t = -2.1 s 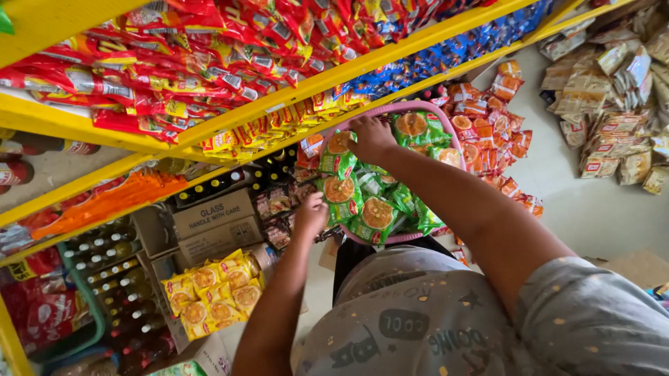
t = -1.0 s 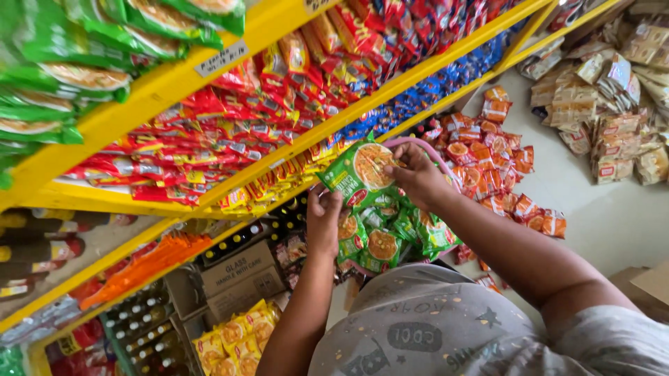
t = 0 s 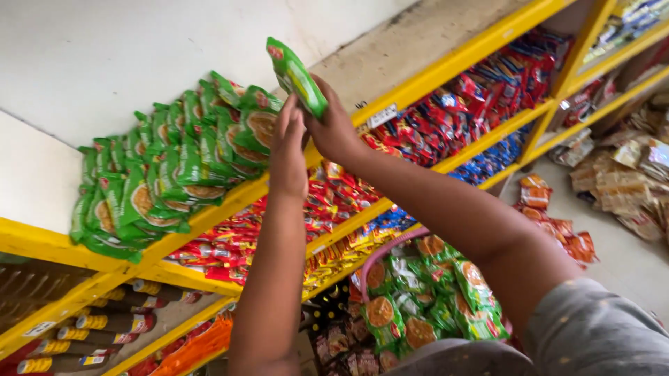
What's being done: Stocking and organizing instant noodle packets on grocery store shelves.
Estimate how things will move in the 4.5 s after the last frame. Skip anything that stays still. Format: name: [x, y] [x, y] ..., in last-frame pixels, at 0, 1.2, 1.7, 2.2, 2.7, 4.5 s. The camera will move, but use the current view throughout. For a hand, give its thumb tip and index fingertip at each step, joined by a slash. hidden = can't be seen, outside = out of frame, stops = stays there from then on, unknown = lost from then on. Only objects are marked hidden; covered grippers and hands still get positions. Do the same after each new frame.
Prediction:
green noodle packet: [296, 78] [248, 77] hidden hidden hidden hidden
green noodle packet: [383, 319] [383, 319] [383, 319] [375, 305] [381, 306] hidden
left hand: [293, 113]/[296, 91] [296, 124]/[271, 109] [303, 260]/[308, 265] [380, 319]/[379, 316] [381, 314]/[370, 319] [274, 125]/[241, 114]
right hand: [303, 112]/[313, 74] [254, 86]/[258, 68] unknown

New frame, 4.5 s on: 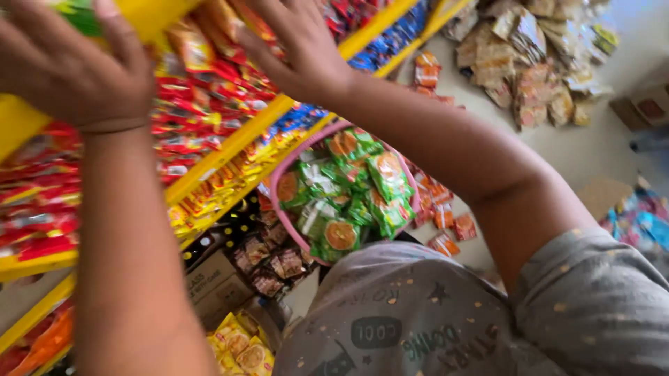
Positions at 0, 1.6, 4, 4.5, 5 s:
green noodle packet: [389, 175] [389, 175] [380, 182] [347, 160] outside
left hand: [94, 6]/outside [215, 91]/[164, 42] [353, 226]/[344, 216] [354, 183]/[345, 178] outside
right hand: [243, 36]/[239, 9] outside [374, 187]/[384, 167] [352, 155]/[351, 148] outside

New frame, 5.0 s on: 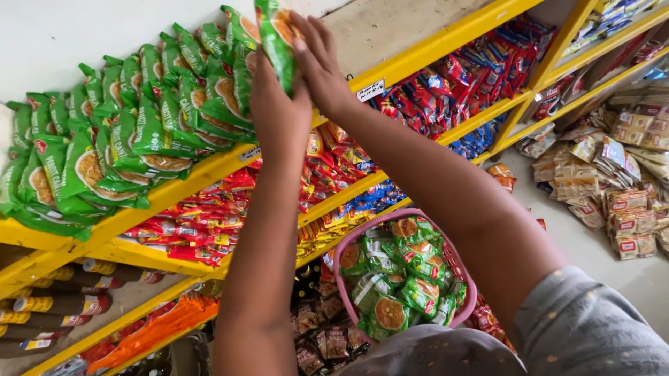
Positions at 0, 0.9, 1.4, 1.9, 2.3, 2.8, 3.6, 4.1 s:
green noodle packet: [276, 42] [301, 51] [311, 54] stops
green noodle packet: [411, 230] [411, 230] [419, 223] [429, 226] [435, 202] outside outside hidden
left hand: [300, 69]/[264, 42] [293, 108]/[280, 79] [304, 105]/[294, 64] [318, 97]/[305, 61] [314, 93]/[304, 56] [312, 85]/[301, 49] [317, 87]/[298, 48] [309, 137]/[312, 108]
right hand: [297, 46]/[291, 16] [328, 120]/[332, 96] [406, 225]/[428, 205] [418, 232]/[423, 218] [436, 202]/[435, 188] [340, 5]/outside [276, 6]/outside [406, 113]/[402, 106]

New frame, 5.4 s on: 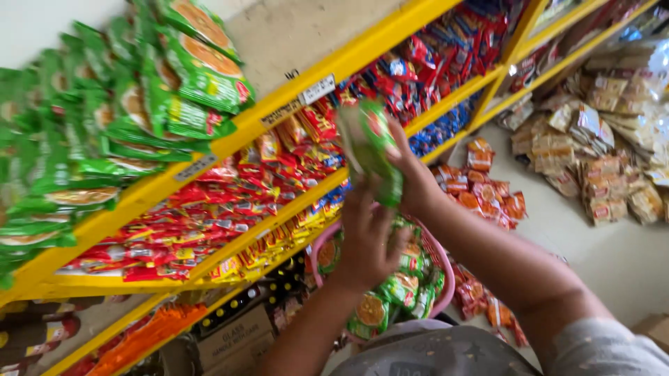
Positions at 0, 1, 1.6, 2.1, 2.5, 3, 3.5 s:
green noodle packet: [371, 153] [208, 61] hidden hidden hidden hidden [249, 56]
green noodle packet: [342, 255] [342, 255] [342, 255] [354, 241] [354, 247] [356, 243] [339, 240]
left hand: [404, 228]/[390, 189] [249, 154]/[220, 125] [306, 251]/[300, 236] [353, 270]/[341, 258] [352, 270]/[339, 263] [325, 252]/[331, 227] [333, 253]/[311, 220]
right hand: [389, 154]/[373, 116] [211, 64]/[231, 15] [340, 188]/[335, 154] [369, 252]/[369, 225] [366, 260]/[366, 240] [386, 275]/[372, 268] [383, 274]/[377, 261]

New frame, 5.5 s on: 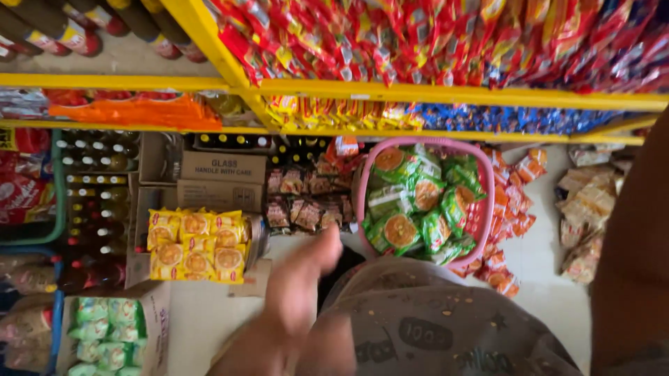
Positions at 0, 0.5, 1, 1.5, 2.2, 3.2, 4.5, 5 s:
green noodle packet: [397, 234] [397, 234] [397, 234] [402, 247] [360, 236] hidden hidden hidden
right hand: [501, 49]/[506, 21] [488, 212]/[499, 193] [430, 229]/[436, 217] [396, 256]/[411, 236] [373, 228]/[381, 227] outside [355, 118]/[353, 84] [388, 254]/[418, 244]

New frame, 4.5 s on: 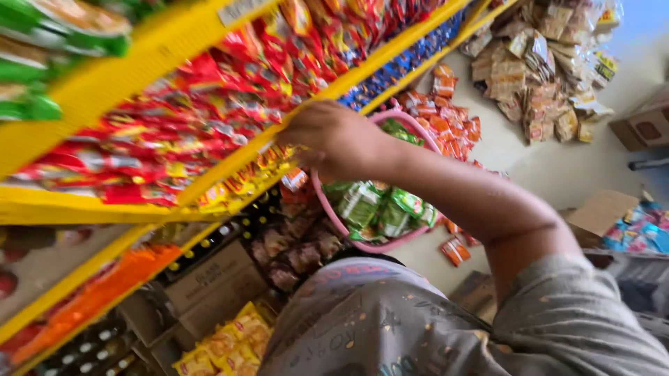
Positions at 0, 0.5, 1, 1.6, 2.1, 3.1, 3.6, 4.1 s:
green noodle packet: hidden [415, 209] [422, 195] outside outside hidden hidden hidden
right hand: [304, 155]/[285, 138] [405, 218]/[417, 193] [425, 201]/[432, 195] outside outside [283, 174]/[262, 161] [413, 203]/[405, 173] [427, 190]/[417, 174]

